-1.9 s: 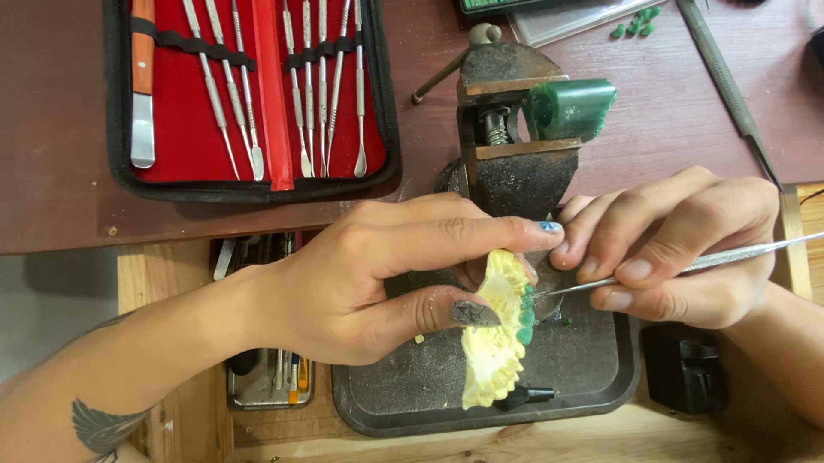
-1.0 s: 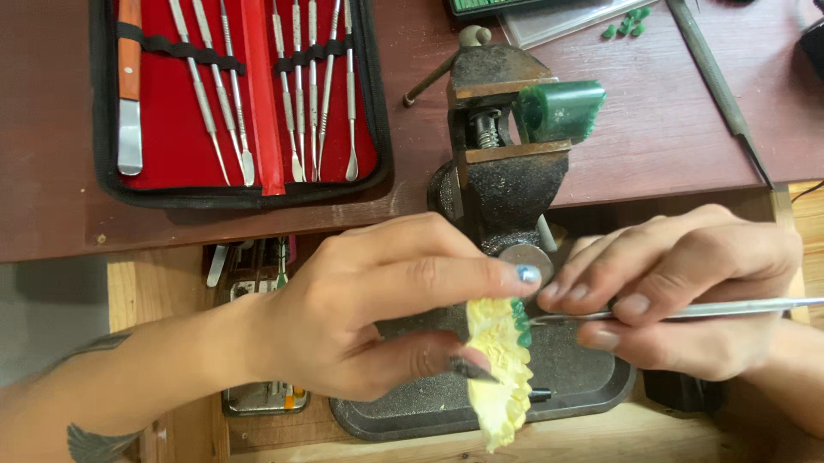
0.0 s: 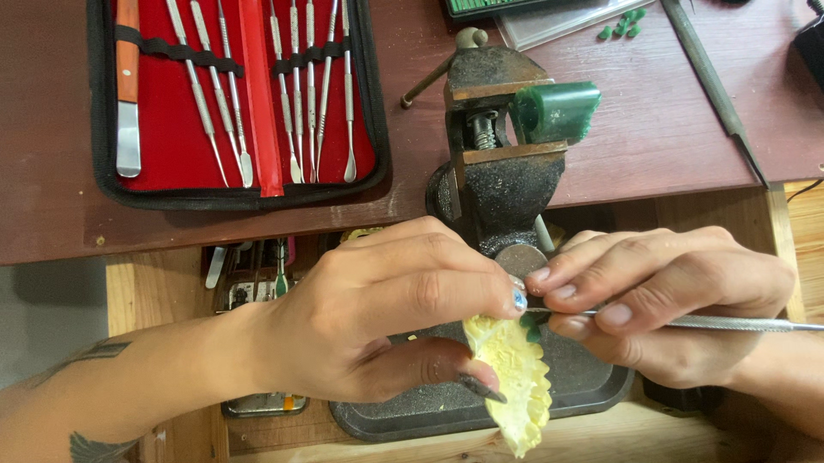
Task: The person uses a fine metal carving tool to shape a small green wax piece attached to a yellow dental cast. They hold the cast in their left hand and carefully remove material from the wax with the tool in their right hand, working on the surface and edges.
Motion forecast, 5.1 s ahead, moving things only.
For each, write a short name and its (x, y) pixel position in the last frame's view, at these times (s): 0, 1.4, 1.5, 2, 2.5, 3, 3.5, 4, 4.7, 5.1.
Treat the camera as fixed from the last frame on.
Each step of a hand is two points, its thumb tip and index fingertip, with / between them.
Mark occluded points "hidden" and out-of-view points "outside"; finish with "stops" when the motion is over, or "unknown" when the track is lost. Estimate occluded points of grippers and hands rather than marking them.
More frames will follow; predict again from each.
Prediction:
fine metal carving tool: (693, 322) (689, 316) (690, 315) (689, 315) (691, 315) (691, 294) (697, 298) (703, 300) (706, 293) (701, 337)
left hand: (488, 375)/(509, 310) (484, 364)/(510, 299) (478, 360)/(512, 297) (481, 362)/(515, 299) (483, 361)/(513, 299) (482, 362)/(509, 302) (475, 366)/(508, 306) (479, 386)/(508, 318) (481, 395)/(519, 335) (485, 389)/(511, 317)
right hand: (570, 335)/(614, 328) (569, 324)/(616, 326) (569, 327)/(615, 323) (568, 328)/(615, 324) (571, 320)/(615, 324) (580, 324)/(614, 302) (570, 314)/(610, 297) (574, 311)/(609, 293) (583, 309)/(623, 285) (581, 341)/(624, 331)

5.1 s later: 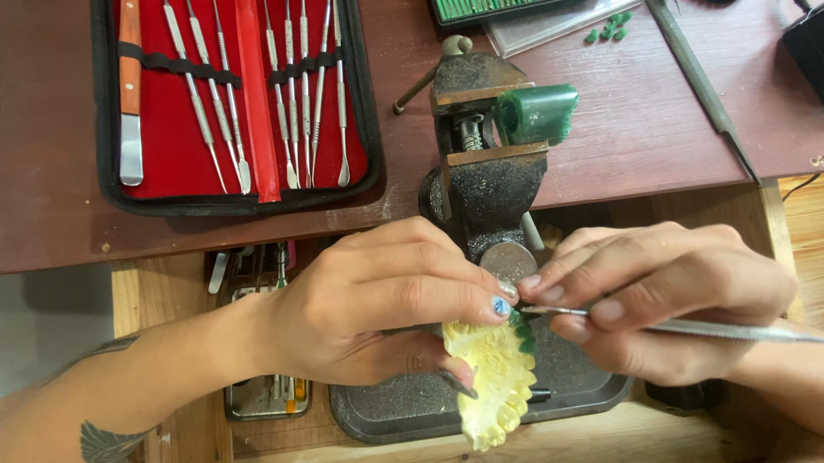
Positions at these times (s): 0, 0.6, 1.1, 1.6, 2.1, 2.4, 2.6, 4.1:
left hand: (471, 379)/(495, 310) (479, 387)/(495, 320) stops
right hand: (567, 334)/(606, 322) (562, 335)/(596, 327) (572, 348)/(598, 332) (567, 344)/(598, 331) (574, 350)/(599, 332) (568, 345)/(599, 334) (577, 349)/(601, 333) (572, 329)/(614, 323)

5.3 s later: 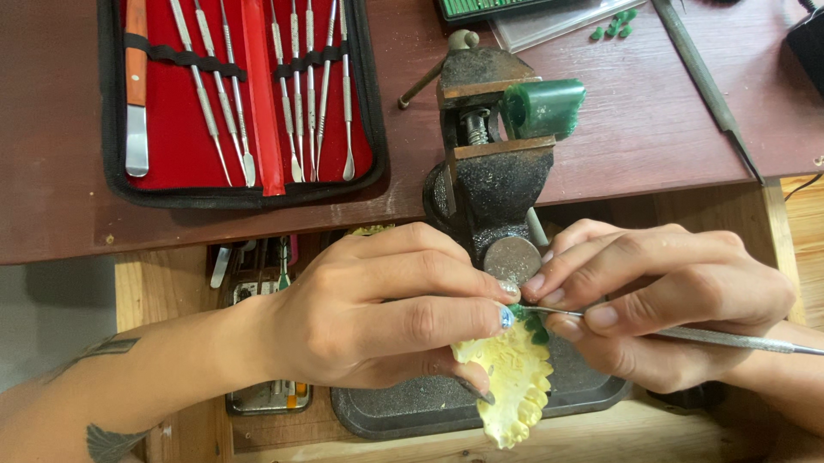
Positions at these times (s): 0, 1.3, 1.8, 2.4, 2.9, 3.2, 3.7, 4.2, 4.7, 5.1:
yellow dental cast with green wax: (510, 373) (515, 374) (516, 375) (515, 374) (511, 373) (487, 356) (477, 352) stops
fine metal carving tool: (677, 331) (676, 331) (679, 329) (679, 329) (686, 312) (684, 303) (679, 308) (679, 310) (678, 316) (679, 318)
left hand: (482, 386)/(499, 316) (489, 390)/(500, 314) (490, 392)/(502, 315) (493, 389)/(501, 314) (485, 385)/(500, 312) (462, 340)/(501, 289) (447, 332)/(514, 265) (448, 335)/(517, 267) stops
right hand: (564, 333)/(605, 329) (577, 340)/(594, 326) (570, 338)/(593, 328) (568, 337)/(595, 327) (573, 325)/(610, 314) (575, 339)/(599, 322) (581, 343)/(597, 325) stops

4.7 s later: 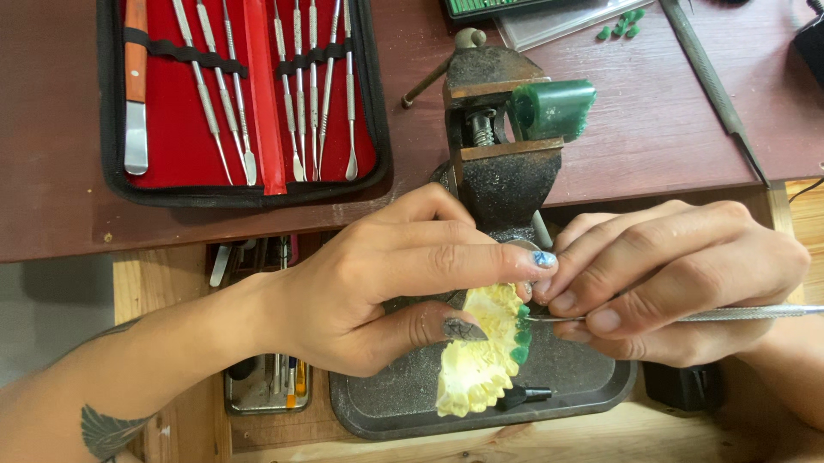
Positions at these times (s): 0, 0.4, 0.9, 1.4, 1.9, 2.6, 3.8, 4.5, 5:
yellow dental cast with green wax: (484, 350) (486, 351) (486, 350) (490, 350) (521, 364) (517, 365) (500, 354) stops
fine metal carving tool: (688, 315) (689, 318) (689, 317) (691, 315) (686, 332) (688, 324) (689, 276) stops
left hand: (456, 330)/(526, 264) (454, 330)/(528, 263) (456, 327)/(529, 261) (468, 327)/(527, 266) (500, 379)/(514, 303) (493, 375)/(507, 305) (471, 336)/(509, 292) stops
right hand: (593, 343)/(604, 330) (591, 343)/(601, 329) (595, 342)/(604, 330) (576, 329)/(612, 321) (581, 334)/(609, 327) (578, 334)/(607, 327) (568, 334)/(607, 310) (567, 328)/(607, 304) (569, 327)/(610, 303)

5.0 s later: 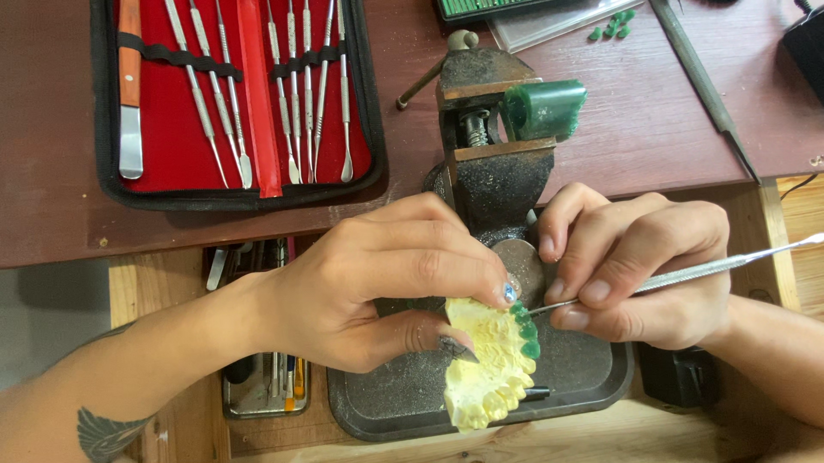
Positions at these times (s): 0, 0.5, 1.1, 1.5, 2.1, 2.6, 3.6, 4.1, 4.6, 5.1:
yellow dental cast with green wax: (492, 360) (490, 363) (493, 364) (495, 364) (502, 367) (512, 368) (511, 369) (512, 368) (505, 367) (493, 364)
fine metal carving tool: (677, 275) (677, 277) (675, 281) (676, 282) (678, 294) (677, 291) (678, 291) (679, 292) (678, 284) (671, 272)
left hand: (457, 340)/(503, 297) (455, 339)/(503, 300) (460, 342)/(503, 300) (463, 345)/(505, 302) (464, 346)/(501, 302) (485, 368)/(502, 306) (485, 371)/(501, 308) (483, 370)/(500, 311) (479, 365)/(495, 308) (462, 343)/(499, 297)

